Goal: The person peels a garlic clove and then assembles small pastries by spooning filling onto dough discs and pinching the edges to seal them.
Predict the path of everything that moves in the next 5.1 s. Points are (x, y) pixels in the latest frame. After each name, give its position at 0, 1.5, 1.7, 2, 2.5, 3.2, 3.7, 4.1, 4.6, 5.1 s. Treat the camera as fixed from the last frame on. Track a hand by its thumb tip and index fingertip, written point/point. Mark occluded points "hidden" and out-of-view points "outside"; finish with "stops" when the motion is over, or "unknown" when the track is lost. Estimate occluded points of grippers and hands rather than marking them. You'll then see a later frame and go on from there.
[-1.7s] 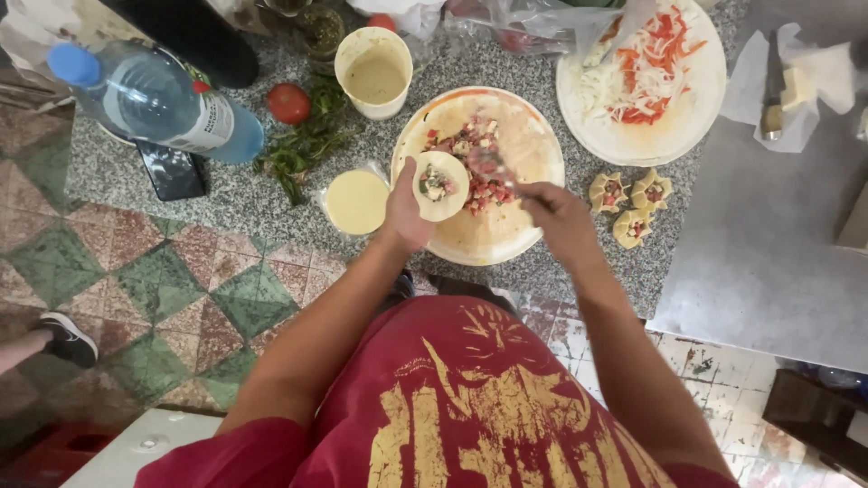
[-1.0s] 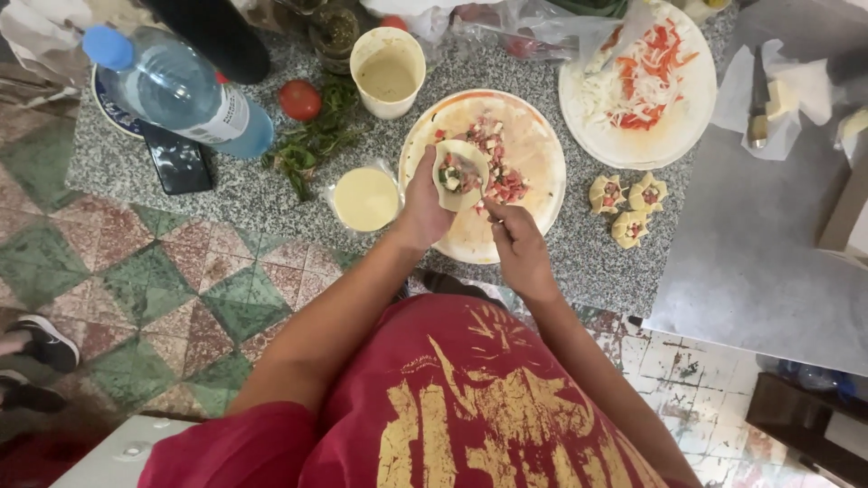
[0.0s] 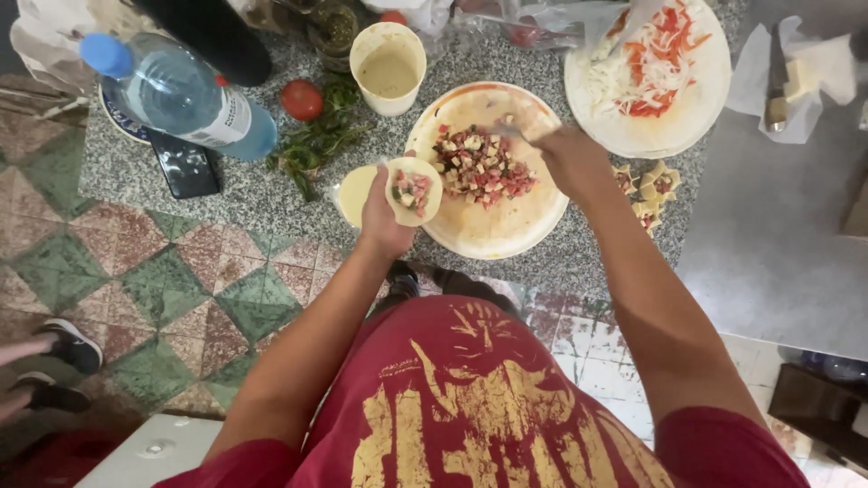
metal spoon: (519, 134) (498, 139) (467, 134) (491, 135) (511, 155) (482, 168) (520, 166) (495, 165) (543, 151) (512, 177)
dough disc with filling: (412, 190) (395, 189) (396, 190) (391, 199) (397, 195) (454, 174) (464, 177) (474, 182) (463, 173) (466, 174)
left hand: (382, 165)/(412, 151) (362, 169)/(388, 153) (364, 168)/(392, 152) (359, 175)/(390, 160) (363, 171)/(393, 156) (431, 144)/(461, 143) (438, 143)/(470, 157) (446, 144)/(479, 153) (436, 145)/(469, 144) (442, 140)/(480, 141)
right hand: (541, 154)/(534, 148) (523, 156)/(513, 156) (502, 140)/(489, 146) (510, 139)/(504, 144) (521, 164)/(510, 154) (504, 193)/(492, 179) (551, 188)/(532, 178) (529, 181)/(511, 173) (567, 174)/(555, 164) (540, 197)/(524, 186)

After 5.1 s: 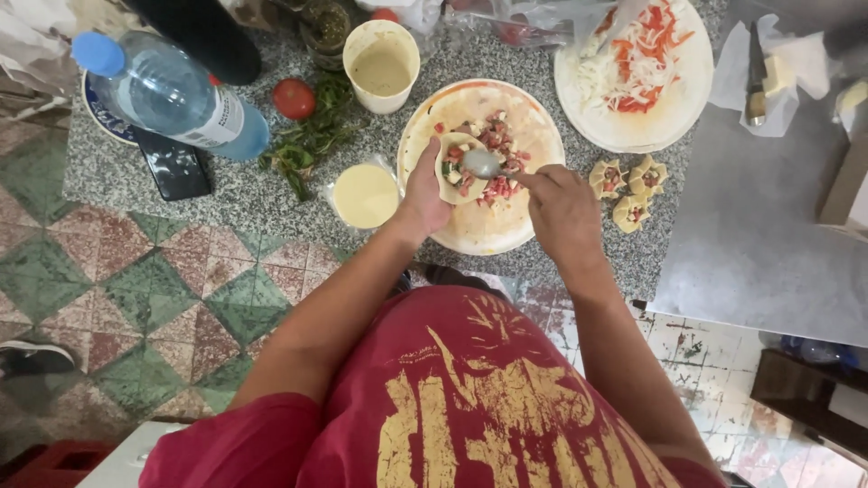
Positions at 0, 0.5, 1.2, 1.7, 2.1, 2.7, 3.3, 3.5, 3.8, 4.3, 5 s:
metal spoon: (505, 171) (511, 160) (536, 159) (547, 164) stops
dough disc with filling: (461, 168) (453, 166) (439, 190) (514, 228) (586, 247) (593, 250) (588, 252) (592, 255) (599, 256) (589, 254) (585, 254)
left hand: (436, 135)/(474, 136) (427, 135)/(462, 132) (413, 156)/(450, 155) (508, 192)/(523, 202) (576, 236)/(573, 228) (570, 254)/(582, 246) (571, 250)/(574, 241) (574, 250)/(577, 244) (578, 251)/(580, 242) (570, 258)/(559, 256) (558, 265)/(574, 257)
right hand: (533, 190)/(518, 180) (537, 187)/(524, 174) (530, 185)/(529, 171) (546, 219)/(542, 216) (617, 249)/(613, 250) (615, 262)/(606, 250) (606, 259)/(615, 253) (610, 266)/(619, 258) (621, 268)/(625, 253) (613, 241)/(609, 237) (611, 255)/(599, 247)

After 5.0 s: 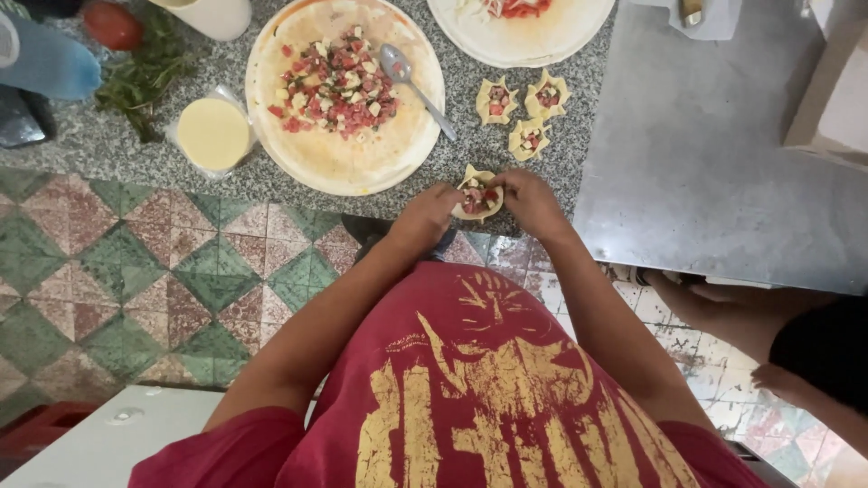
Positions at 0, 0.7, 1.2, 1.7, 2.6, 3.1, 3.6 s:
left hand: (452, 210)/(466, 199) (455, 194)/(461, 181) (471, 178)/(485, 165) (449, 224)/(459, 216) (457, 208)/(453, 211) (462, 195)/(470, 186) (451, 176)/(464, 172)
right hand: (502, 194)/(489, 186) (494, 198)/(498, 190) (490, 213)/(498, 201) (497, 194)/(481, 188) (486, 195)/(483, 188) (485, 201)/(486, 190) (489, 208)/(488, 199)

